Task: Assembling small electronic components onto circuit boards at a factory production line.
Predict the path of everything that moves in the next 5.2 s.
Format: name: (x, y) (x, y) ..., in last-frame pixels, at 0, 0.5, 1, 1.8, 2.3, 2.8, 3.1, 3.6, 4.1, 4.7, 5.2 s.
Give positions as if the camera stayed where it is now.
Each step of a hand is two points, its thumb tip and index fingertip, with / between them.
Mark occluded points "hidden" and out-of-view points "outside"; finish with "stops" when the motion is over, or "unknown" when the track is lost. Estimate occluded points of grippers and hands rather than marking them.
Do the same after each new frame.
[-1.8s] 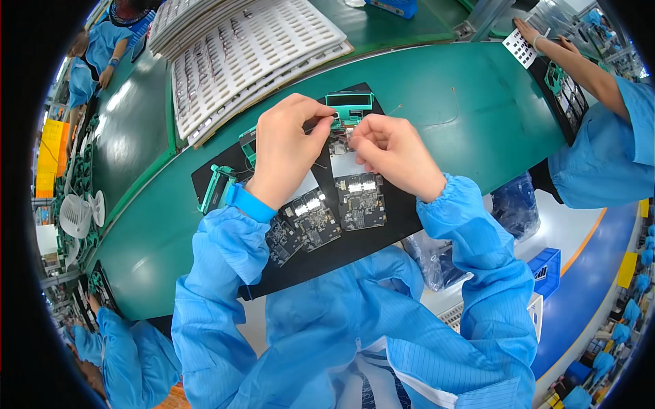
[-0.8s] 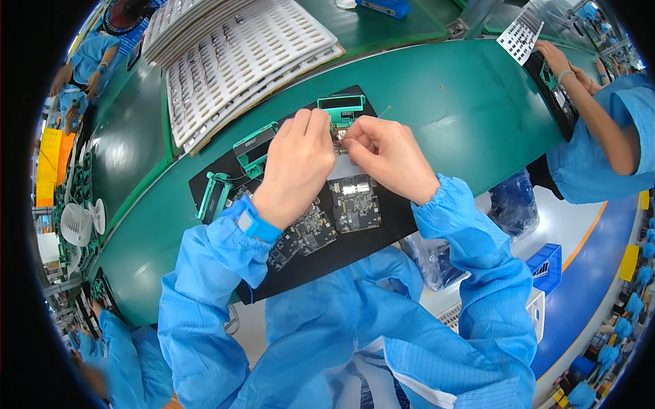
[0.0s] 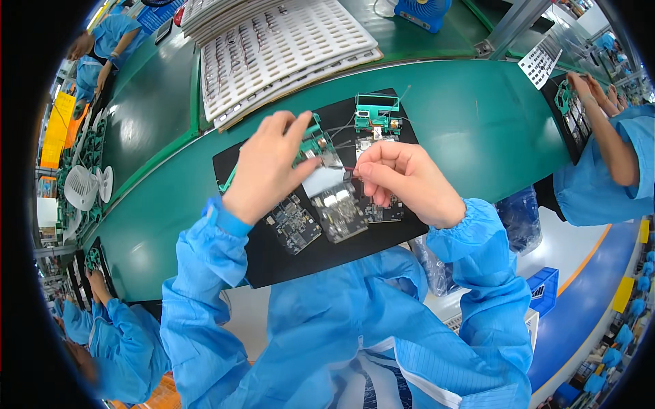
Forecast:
circuit board with green housing: (285, 213) (285, 213) (285, 213) (285, 213) (283, 199) (277, 200) stops
small rectangular wired components: (347, 174) (309, 163) (302, 164) (315, 188) (275, 203) (252, 197) (244, 185) (250, 184) hidden hidden hidden
left hand: (308, 161)/(308, 115) (294, 166)/(296, 155) (291, 155)/(290, 152) (248, 200)/(236, 165) (239, 170)/(238, 152) (244, 209)/(243, 197) (240, 191)/(235, 179) (245, 185)/(240, 181) (234, 196)/(235, 175) (235, 205)/(242, 181) (231, 195)/(235, 186)
right hand: (361, 167)/(356, 176) (321, 170)/(320, 175) (312, 165)/(318, 165) (323, 189)/(330, 187) (293, 200)/(290, 197) (259, 196)/(261, 199) (261, 189)/(261, 185) (264, 184)/(262, 180) (330, 145)/(324, 141) (371, 119)/(376, 122) (334, 137)/(337, 138)

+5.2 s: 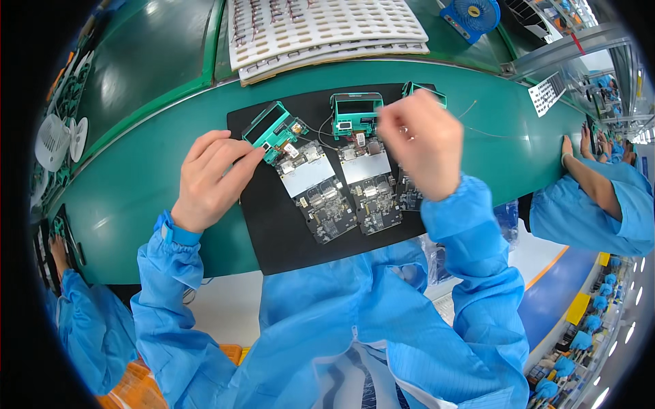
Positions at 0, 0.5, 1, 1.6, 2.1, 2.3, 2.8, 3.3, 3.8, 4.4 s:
black foam mat: (344, 176) (344, 176) (344, 176) (344, 176) (451, 164) (516, 168) (561, 162) (561, 162) (561, 162) hidden
circuit board with green housing: (411, 169) (411, 169) (411, 169) (411, 169) (502, 155) (540, 161) (560, 141) hidden hidden hidden
circuit board with green housing: (365, 166) (365, 166) (365, 166) (365, 166) (463, 154) (517, 162) (542, 141) hidden hidden hidden
circuit board with green housing: (305, 174) (305, 174) (305, 174) (305, 174) (414, 150) (489, 160) (518, 142) hidden hidden hidden
left hand: (246, 163)/(258, 152) (251, 156)/(256, 150) (279, 170)/(282, 163) (219, 204)/(215, 176) (363, 146)/(355, 123) (454, 163)/(443, 137) (449, 180)/(449, 170) (358, 145)/(373, 149) (326, 115)/(355, 121) (333, 119)/(356, 124)
right hand: (385, 119)/(393, 121) (344, 131)/(344, 127) (365, 157)/(370, 154) (504, 233)/(504, 235) (451, 229)/(457, 225) (486, 232)/(480, 231) (510, 221)/(507, 224) (377, 191)/(373, 168) (319, 163)/(322, 174) (317, 166)/(317, 173)

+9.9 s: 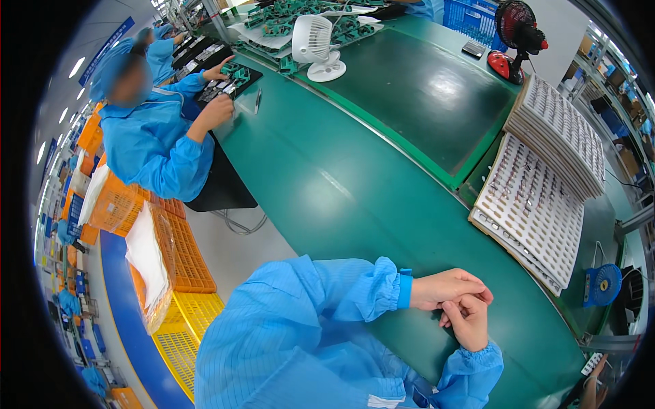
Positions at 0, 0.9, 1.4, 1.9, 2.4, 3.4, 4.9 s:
left hand: (484, 287)/(487, 302) (484, 287)/(487, 303) (485, 287)/(487, 303) (484, 287)/(487, 303) (484, 289)/(487, 304) (484, 288)/(487, 304) (332, 172)/(341, 157)

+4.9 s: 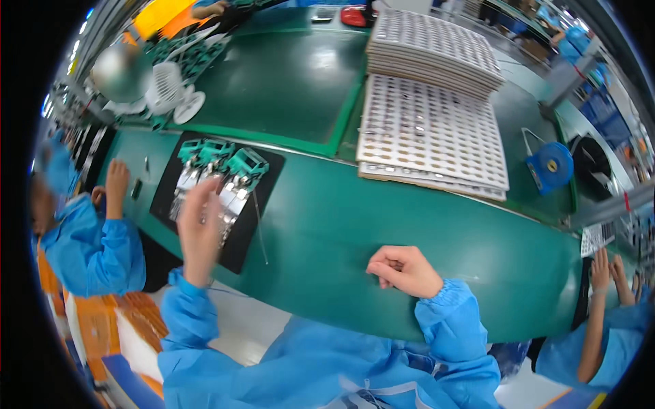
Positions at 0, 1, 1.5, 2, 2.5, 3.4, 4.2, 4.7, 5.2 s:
black foam mat: (217, 199) (217, 213) (260, 234) (343, 247) (412, 270) stops
circuit board with green housing: (235, 194) (238, 212) (291, 235) (401, 249) (476, 271) stops
circuit board with green housing: (208, 176) (207, 207) (252, 229) (355, 241) (437, 266) stops
circuit board with green housing: (186, 179) (183, 207) (219, 230) (311, 239) (394, 269) stops
small rectangular wired components: hidden hidden (463, 100) (492, 152) (491, 255) (470, 240) (475, 251) (430, 240) (428, 235)
left hand: (215, 201)/(217, 183) (156, 187)/(156, 185) (178, 214)/(178, 210) (252, 226)/(252, 206) (387, 240)/(401, 225) (468, 227)/(474, 223) (461, 253)/(483, 235) (425, 233)/(436, 224) (425, 222)/(427, 218)
right hand: (370, 268)/(369, 271) (450, 113)/(449, 113) (462, 104)/(461, 105) (503, 170)/(490, 168) (501, 273)/(488, 269) (474, 251)/(471, 248) (482, 261)/(480, 255) (437, 248)/(437, 246) (436, 243)/(436, 242)

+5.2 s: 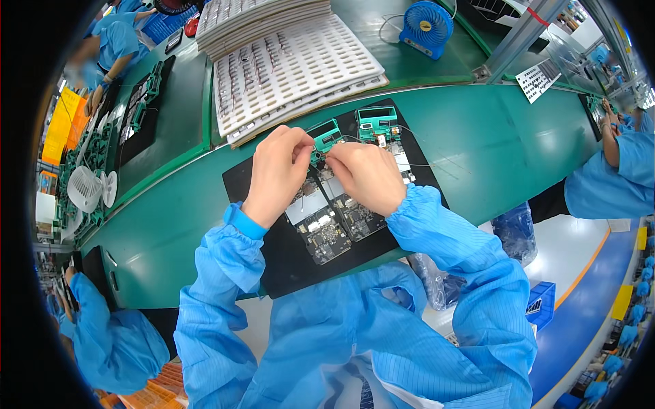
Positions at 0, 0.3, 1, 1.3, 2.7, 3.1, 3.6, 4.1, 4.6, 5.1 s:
small rectangular wired components: (319, 158) (321, 161) (284, 204) (270, 188) hidden hidden hidden hidden hidden hidden
left hand: (307, 149)/(306, 145) (310, 160)/(315, 146) (282, 207)/(286, 194) (265, 193)/(265, 182) (264, 199)/(274, 175) (259, 199)/(272, 180) (257, 194)/(264, 184) (259, 188)/(263, 182) (259, 186)/(262, 182) (301, 206)/(303, 199)
right hand: (333, 162)/(335, 160) (336, 162)/(337, 158) (297, 203)/(292, 200) (285, 195)/(288, 192) (366, 132)/(373, 131) (374, 115)/(379, 117) (315, 157)/(322, 158) (332, 130)/(339, 129) (343, 179)/(351, 179) (320, 215)/(325, 210)

